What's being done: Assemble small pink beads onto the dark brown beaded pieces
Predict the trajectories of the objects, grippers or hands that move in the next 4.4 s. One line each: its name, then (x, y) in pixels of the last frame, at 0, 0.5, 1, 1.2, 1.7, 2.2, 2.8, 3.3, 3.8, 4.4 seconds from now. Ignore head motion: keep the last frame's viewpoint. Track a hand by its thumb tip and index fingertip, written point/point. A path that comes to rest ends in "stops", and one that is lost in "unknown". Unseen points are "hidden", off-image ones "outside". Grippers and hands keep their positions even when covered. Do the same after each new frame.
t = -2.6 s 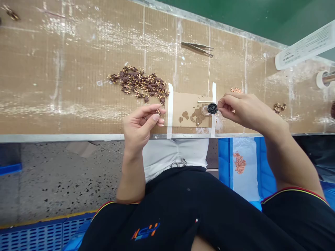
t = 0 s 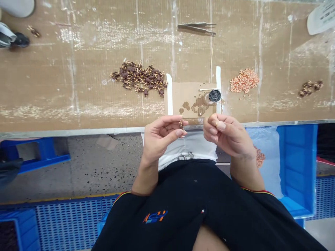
dark brown beaded piece: (181, 125) (188, 124) (191, 124) (191, 124) (190, 124) (188, 122) (184, 121) (182, 118) (183, 120) (187, 124)
small pink bead: (217, 122) (206, 126) (193, 125) (193, 125) (191, 124) hidden hidden hidden hidden hidden
left hand: (187, 131)/(181, 119) (194, 132)/(190, 120) (195, 132)/(194, 121) (195, 132)/(195, 120) (194, 132)/(194, 118) (190, 128)/(191, 117) (189, 127)/(187, 114) (186, 125)/(181, 113) (186, 126)/(182, 117) (189, 127)/(186, 126)
right hand: (213, 123)/(218, 131) (201, 125)/(207, 132) (193, 127)/(197, 131) (193, 127)/(196, 132) (190, 125)/(193, 131) (191, 126)/(187, 129) (188, 126)/(182, 127) (189, 122)/(186, 122) (185, 121)/(188, 130) (185, 126)/(193, 131)

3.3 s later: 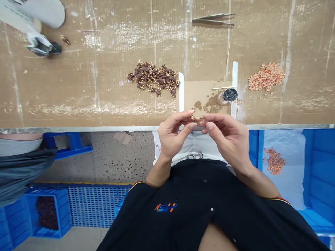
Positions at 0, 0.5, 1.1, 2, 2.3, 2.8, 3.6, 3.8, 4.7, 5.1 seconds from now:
dark brown beaded piece: (194, 119) (196, 121) (199, 125) (198, 126) (200, 125) (199, 125) hidden hidden hidden hidden
left hand: (198, 125)/(194, 113) (198, 127)/(194, 117) (201, 128)/(198, 127) (206, 129)/(196, 132) (203, 128)/(198, 131) (204, 128)/(198, 131) (156, 97)/(156, 85) (154, 93)/(157, 89) (168, 103)/(168, 102) (174, 104)/(170, 98)
right hand: (202, 123)/(199, 122) (198, 122)/(200, 131) (197, 127)/(206, 132) (192, 129)/(206, 133) (195, 128)/(207, 133) (193, 130)/(205, 134) (305, 92)/(308, 96) (261, 101)/(259, 104) (257, 95)/(258, 98) (256, 95)/(258, 98)

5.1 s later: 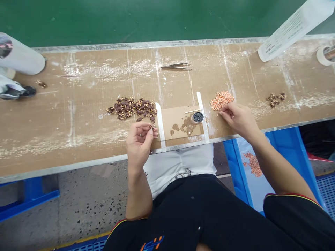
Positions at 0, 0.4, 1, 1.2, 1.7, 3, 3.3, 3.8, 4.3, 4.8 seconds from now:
dark brown beaded piece: (152, 128) (153, 126) (155, 128) (156, 129) (159, 127) (157, 130) stops
small pink bead: hidden hidden hidden hidden (222, 115) (206, 116) (203, 117) (202, 117) (199, 117) (199, 117)
left hand: (154, 130)/(150, 126) (154, 128)/(153, 121) (157, 130)/(155, 121) (159, 129)/(157, 121) (163, 128)/(159, 122) (159, 132)/(156, 125) (160, 132)/(157, 125) stops
right hand: (220, 113)/(222, 116) (221, 118)/(220, 121) (221, 117)/(221, 120) (223, 119)/(225, 121) (224, 118)/(227, 120) (209, 116)/(210, 120) (209, 118)/(208, 121) (206, 117)/(206, 122) stops

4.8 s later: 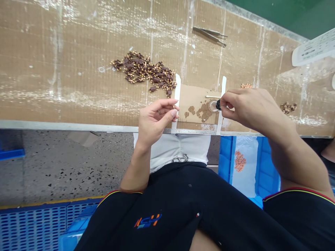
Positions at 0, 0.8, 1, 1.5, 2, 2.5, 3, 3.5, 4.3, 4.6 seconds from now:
dark brown beaded piece: (175, 108) (175, 108) (175, 108) (174, 108) (194, 121) (208, 129) (209, 133) (188, 117) stops
small pink bead: (220, 105) (220, 105) (220, 104) (231, 102) (235, 122) (232, 126) (235, 130) (241, 102) (221, 101) (219, 101)
left hand: (181, 111)/(178, 104) (181, 111)/(177, 104) (181, 111)/(177, 103) (181, 110)/(174, 103) (200, 126)/(195, 117) (215, 135)/(207, 125) (215, 138)/(209, 129) (191, 122)/(186, 114) (190, 119)/(185, 112) (190, 120)/(184, 112)
right hand: (229, 105)/(227, 112) (228, 104)/(227, 112) (227, 105)/(226, 112) (235, 104)/(234, 109) (234, 124)/(233, 133) (232, 125)/(228, 133) (241, 132)/(226, 135) (231, 107)/(239, 112) (226, 99)/(224, 107) (221, 101)/(220, 106)

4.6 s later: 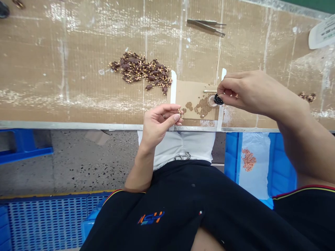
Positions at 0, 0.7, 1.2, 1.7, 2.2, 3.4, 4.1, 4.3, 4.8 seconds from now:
dark brown beaded piece: (180, 112) (181, 112) (180, 112) (181, 112) (183, 116) (198, 127) (196, 131) (196, 131) (193, 126)
small pink bead: (218, 95) (218, 95) (218, 94) (221, 92) (217, 123) (199, 128) (197, 131) (196, 129) (194, 124)
left hand: (183, 116)/(179, 109) (184, 116)/(181, 109) (184, 115)/(180, 109) (184, 115)/(180, 109) (187, 121)/(183, 114) (206, 137)/(200, 125) (200, 136)/(201, 127) (199, 135)/(201, 128) (197, 130)/(194, 123)
right hand: (219, 95)/(219, 101) (218, 94)/(222, 102) (221, 93)/(222, 102) (225, 90)/(228, 99) (214, 119)/(219, 127) (196, 129)/(201, 134) (198, 133)/(201, 138) (197, 133)/(201, 138) (192, 129)/(197, 133)

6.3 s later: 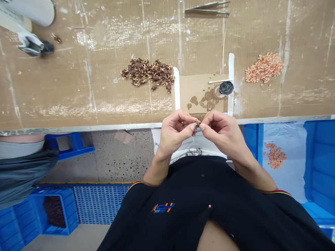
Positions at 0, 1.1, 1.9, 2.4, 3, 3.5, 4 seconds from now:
dark brown beaded piece: (197, 123) (195, 132) outside hidden hidden outside outside
white glue bottle with blue nozzle: hidden outside outside outside hidden (178, 74) (190, 131)
left hand: (202, 125)/(192, 125) (193, 154)/(184, 133) (329, 7)/(294, 10) outside unknown
right hand: (192, 128)/(205, 132) (185, 142)/(198, 146) outside outside outside outside (333, 86)/outside

